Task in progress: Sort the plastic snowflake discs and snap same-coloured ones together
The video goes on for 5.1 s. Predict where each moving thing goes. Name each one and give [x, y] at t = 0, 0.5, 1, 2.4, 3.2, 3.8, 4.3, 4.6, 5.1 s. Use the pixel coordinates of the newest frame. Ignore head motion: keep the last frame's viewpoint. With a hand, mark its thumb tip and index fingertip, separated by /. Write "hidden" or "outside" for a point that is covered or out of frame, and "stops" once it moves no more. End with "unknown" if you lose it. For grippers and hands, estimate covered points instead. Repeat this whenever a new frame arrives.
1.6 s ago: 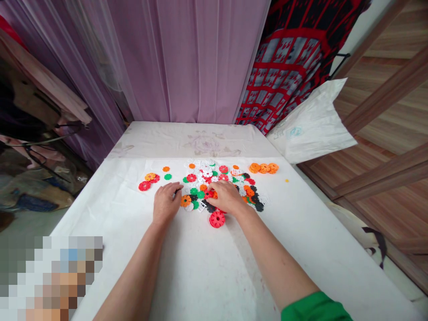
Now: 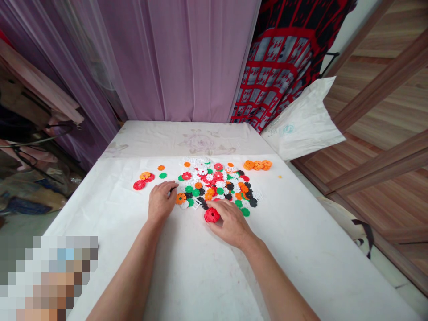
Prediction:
stack of red snowflake discs: [211, 215] [212, 214] [213, 214] [261, 192] [269, 172] stops
right hand: [210, 218]/[204, 204] [216, 219]/[212, 201] [212, 224]/[219, 200] [258, 196]/[271, 180] [266, 175]/[281, 165] [266, 175]/[279, 165] [270, 176]/[274, 174] stops

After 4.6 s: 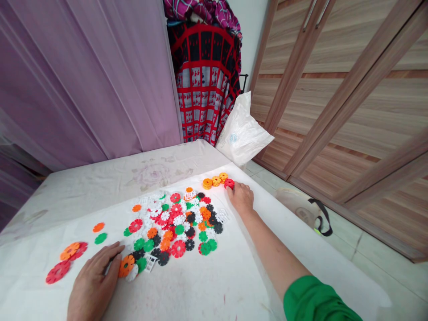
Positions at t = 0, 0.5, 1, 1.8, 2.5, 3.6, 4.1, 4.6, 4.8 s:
red snowflake disc: [178, 249] [178, 249] [178, 249] [178, 249] [178, 249] [186, 264] hidden hidden hidden
red snowflake disc: hidden hidden hidden hidden hidden [152, 252] [134, 255] [139, 258] [165, 267]
left hand: [120, 256]/[123, 249] [119, 256]/[122, 248] [120, 256]/[123, 247] [121, 255]/[125, 247] [117, 257]/[130, 248] [152, 260]/[151, 245] [125, 257]/[129, 252] [133, 265]/[136, 261] [156, 273]/[161, 269]
right hand: [230, 187]/[233, 185] [230, 190]/[234, 188] [237, 193]/[233, 191] [238, 198]/[233, 195] [173, 223]/[172, 209] [186, 244]/[180, 245] [166, 291]/[157, 273] [191, 232]/[183, 224] [207, 263]/[203, 232]

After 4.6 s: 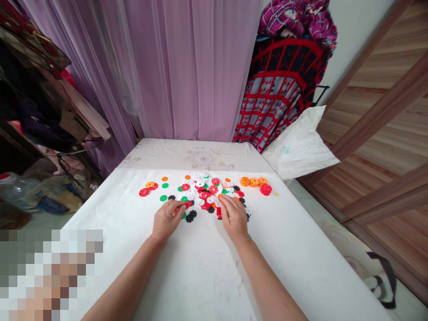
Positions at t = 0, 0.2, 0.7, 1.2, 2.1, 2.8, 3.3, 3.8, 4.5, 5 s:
red snowflake disc: [187, 204] [201, 218] [204, 222] [203, 218] [203, 218] [203, 218] [203, 218] [203, 218] hidden hidden
red snowflake disc: hidden hidden hidden [223, 207] [224, 209] [234, 205] [217, 209] [215, 214] [204, 218] [204, 219]
left hand: [183, 206]/[184, 206] [195, 218]/[197, 219] [204, 226]/[206, 219] [180, 202]/[183, 198] [181, 201]/[184, 198] [182, 203]/[185, 200] stops
right hand: [225, 206]/[220, 198] [229, 234]/[233, 212] [227, 210]/[223, 206] [226, 212]/[227, 207] [225, 212]/[229, 207] [234, 209]/[236, 201] [215, 213]/[220, 205] [212, 218]/[216, 210] [205, 222]/[206, 214] [205, 223]/[205, 214]

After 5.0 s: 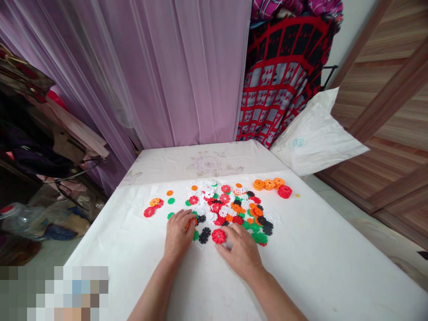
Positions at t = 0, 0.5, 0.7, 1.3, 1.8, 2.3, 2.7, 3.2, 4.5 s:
red snowflake disc: hidden hidden hidden hidden hidden hidden hidden [218, 214] [206, 220]
right hand: [221, 241]/[220, 230] [219, 239]/[220, 231] [219, 239]/[220, 231] [218, 238]/[220, 231] [224, 234]/[221, 230] [230, 225]/[227, 222] [221, 220]/[222, 212] [218, 218]/[220, 213] [216, 215]/[212, 216]

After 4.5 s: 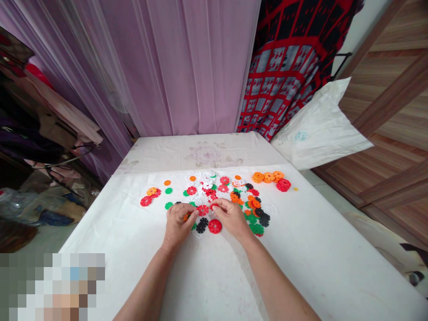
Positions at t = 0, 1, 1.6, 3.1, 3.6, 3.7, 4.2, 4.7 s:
red snowflake disc: [204, 210] [207, 213] [205, 215] [216, 226] stops
left hand: [197, 210]/[197, 213] [199, 213]/[202, 214] [197, 211]/[197, 220] [190, 206]/[194, 210] [188, 206]/[193, 210] [186, 204]/[192, 210] stops
right hand: [214, 207]/[210, 207] [211, 217]/[212, 216] [207, 219]/[203, 208] [215, 231]/[217, 219] [227, 218]/[224, 215] [233, 213]/[230, 210] [228, 209]/[224, 207] [233, 205]/[228, 199]

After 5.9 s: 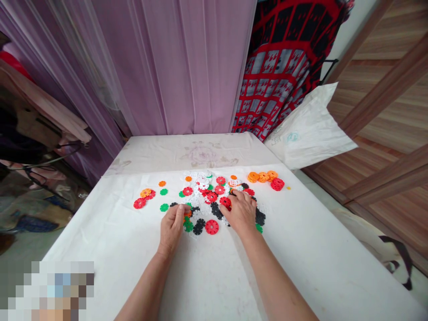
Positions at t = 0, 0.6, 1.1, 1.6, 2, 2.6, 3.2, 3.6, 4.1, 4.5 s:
red snowflake disc: [225, 202] [212, 226] [212, 225] [212, 226] [211, 226] [211, 226] hidden hidden hidden hidden
red snowflake disc: [219, 190] [219, 190] [219, 190] [219, 190] [219, 190] [219, 190] [213, 224] stops
left hand: [183, 204]/[188, 210] [182, 205]/[188, 209] [182, 204]/[188, 210] [182, 204]/[189, 209] [183, 204]/[189, 210] [182, 204]/[188, 209] [159, 202]/[170, 203] stops
right hand: [223, 203]/[226, 198] [209, 230]/[210, 221] [212, 230]/[211, 221] [211, 229]/[211, 221] [216, 219]/[215, 214] [220, 192]/[218, 185] [218, 230]/[216, 212] [213, 230]/[213, 213] [214, 229]/[212, 212] [218, 220]/[215, 211]

